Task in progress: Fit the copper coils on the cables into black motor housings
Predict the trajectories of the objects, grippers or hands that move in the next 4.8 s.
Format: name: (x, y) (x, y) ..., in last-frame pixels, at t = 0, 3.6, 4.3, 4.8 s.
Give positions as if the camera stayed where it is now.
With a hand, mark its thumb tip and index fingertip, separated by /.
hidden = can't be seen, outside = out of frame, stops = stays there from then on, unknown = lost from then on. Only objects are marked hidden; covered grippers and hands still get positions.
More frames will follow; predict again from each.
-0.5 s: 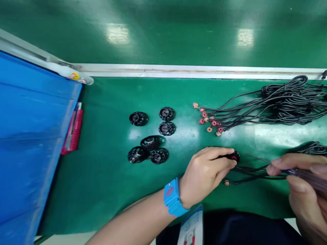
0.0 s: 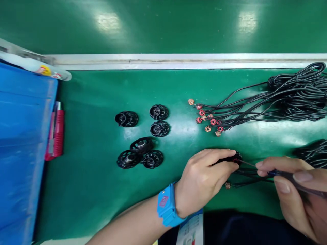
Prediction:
thin screwdriver with dark handle: (289, 177) hidden (306, 169) (308, 169)
black motor housing with coil and cable: (236, 159) (237, 141) stops
copper coil on black cable: hidden (231, 169) (239, 185) (242, 190)
left hand: (231, 167)/(239, 169) (232, 172)/(229, 167) (250, 206)/(221, 168) (249, 205)/(219, 169)

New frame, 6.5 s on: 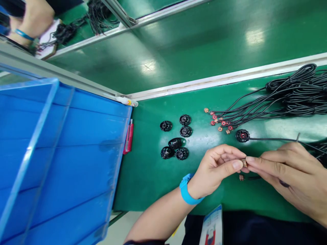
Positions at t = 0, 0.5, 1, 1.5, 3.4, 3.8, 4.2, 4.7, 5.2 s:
thin screwdriver with dark handle: (286, 178) (286, 186) outside outside hidden (276, 152) (272, 153) (273, 160) (274, 167)
round black motor housing: (185, 120) (185, 120) (185, 120) (215, 146) (240, 151) (239, 150) (240, 150) (238, 139) (238, 140)
copper coil on black cable: (244, 163) (251, 166) outside (285, 157) (242, 151) (241, 151) (240, 150) (238, 139) (238, 140)
left hand: (245, 165)/(243, 160) (236, 160)/(236, 153) (188, 127)/(185, 120) (213, 150)/(216, 143) (241, 156)/(243, 157) (241, 157)/(236, 152) (240, 157)/(236, 151) (237, 152)/(234, 146) (238, 162)/(239, 157)
right hand: (256, 165)/(250, 163) (261, 166)/(257, 170) outside (275, 158)/(272, 156) unknown

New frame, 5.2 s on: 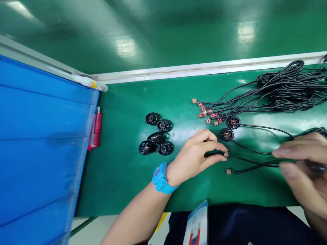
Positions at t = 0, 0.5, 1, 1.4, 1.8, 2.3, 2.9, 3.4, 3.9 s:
thin screwdriver with dark handle: (262, 162) (262, 169) (266, 174) (268, 179) (263, 173) (273, 184) (311, 163) (293, 140) (250, 164)
round black motor housing: (165, 125) (165, 125) (165, 125) (165, 125) (165, 125) (165, 125) (165, 125) (173, 124) (223, 155)
copper coil on black cable: (226, 154) (232, 160) (236, 162) (235, 162) (236, 162) (236, 164) (275, 160) outside (228, 158)
left hand: (226, 158)/(227, 152) (237, 169)/(233, 163) (238, 171)/(236, 170) (236, 168)/(233, 169) (239, 171)/(229, 169) (239, 172)/(229, 169) (217, 151)/(213, 142) (179, 131)/(181, 124) (226, 162)/(232, 147)

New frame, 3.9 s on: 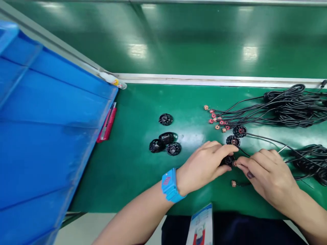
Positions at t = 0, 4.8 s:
round black motor housing: (228, 161) (238, 159)
left hand: (231, 168)/(238, 153) (233, 164)/(239, 168)

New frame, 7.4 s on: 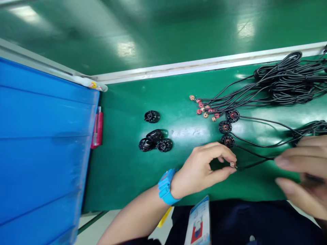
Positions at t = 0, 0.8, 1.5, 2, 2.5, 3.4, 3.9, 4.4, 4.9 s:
thin screwdriver with dark handle: (312, 178) (278, 184) (275, 187) (267, 178) (280, 183) (294, 135) (290, 141) (287, 146) (284, 152)
round black motor housing: (165, 145) (165, 145) (165, 145) (165, 145) (165, 145) (179, 143) (187, 142) (217, 159) (229, 161)
round black motor housing: (155, 136) (155, 136) (155, 136) (155, 136) (155, 136) (159, 130) (161, 127) stops
copper coil on black cable: (233, 165) (240, 169) (239, 168) (238, 168) (240, 170) outside (306, 142) (261, 155) (231, 163)
left hand: (238, 172)/(237, 166) (250, 186)/(238, 173) (247, 181)/(235, 171) (245, 180)/(233, 174) (248, 186)/(233, 177) unknown
right hand: (278, 176)/(278, 167) (251, 178)/(251, 170) (253, 171)/(250, 175) (244, 173)/(246, 171) (251, 169)/(245, 169) outside unknown

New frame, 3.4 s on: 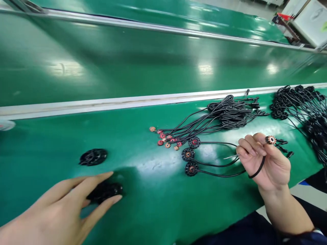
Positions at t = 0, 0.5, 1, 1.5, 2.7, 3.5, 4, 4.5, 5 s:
thin screwdriver with dark handle: (238, 156) (236, 161) (235, 167) (234, 173) (231, 201) (243, 185) (246, 189) (247, 192) (248, 170)
round black motor housing: (134, 189) (144, 185) (183, 196) (195, 194) (201, 191) (196, 199) stops
copper coil on black cable: (270, 140) (244, 160) (220, 179) (198, 196) (206, 190) (217, 192) (214, 187) (212, 190) (231, 176)

